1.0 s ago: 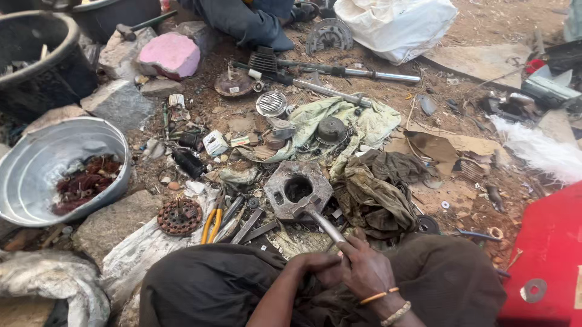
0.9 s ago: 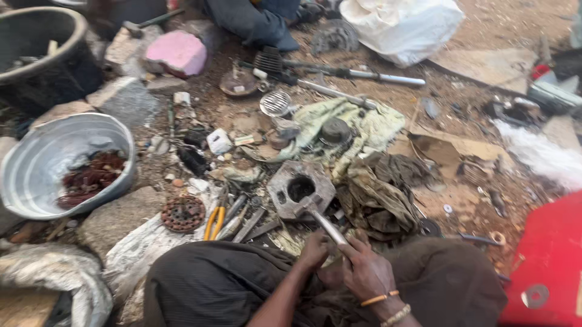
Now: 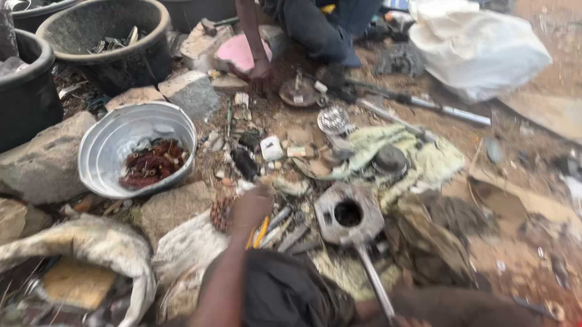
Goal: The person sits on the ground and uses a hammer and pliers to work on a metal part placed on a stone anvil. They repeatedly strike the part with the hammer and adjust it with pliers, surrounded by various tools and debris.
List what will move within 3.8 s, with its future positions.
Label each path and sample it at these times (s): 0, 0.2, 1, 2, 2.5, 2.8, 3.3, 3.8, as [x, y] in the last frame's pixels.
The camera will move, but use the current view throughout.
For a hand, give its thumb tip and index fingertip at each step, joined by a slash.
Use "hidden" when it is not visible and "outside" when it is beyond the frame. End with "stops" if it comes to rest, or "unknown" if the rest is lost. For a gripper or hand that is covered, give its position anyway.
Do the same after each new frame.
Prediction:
round brown metal motor housing: [300, 93] [300, 93] [297, 93] [323, 192] [345, 199] [346, 199] [350, 211] [349, 214]
hammer with shiny metal handle: [372, 277] [372, 265] [372, 265] [372, 265] [372, 265] [364, 274] [360, 305] [371, 317]
left hand: [269, 199]/[266, 189] [215, 202]/[204, 193] [223, 221]/[210, 209] [223, 217]/[210, 205] [214, 203]/[204, 192] [296, 191]/[288, 174] [347, 224]/[343, 197] [327, 235]/[326, 222]
right hand: [385, 307]/[385, 286] [372, 265]/[376, 247] [296, 87]/[299, 74] [345, 185]/[343, 185] [363, 240]/[378, 214] [357, 293]/[365, 292] [353, 307]/[347, 304] [381, 302]/[386, 285]

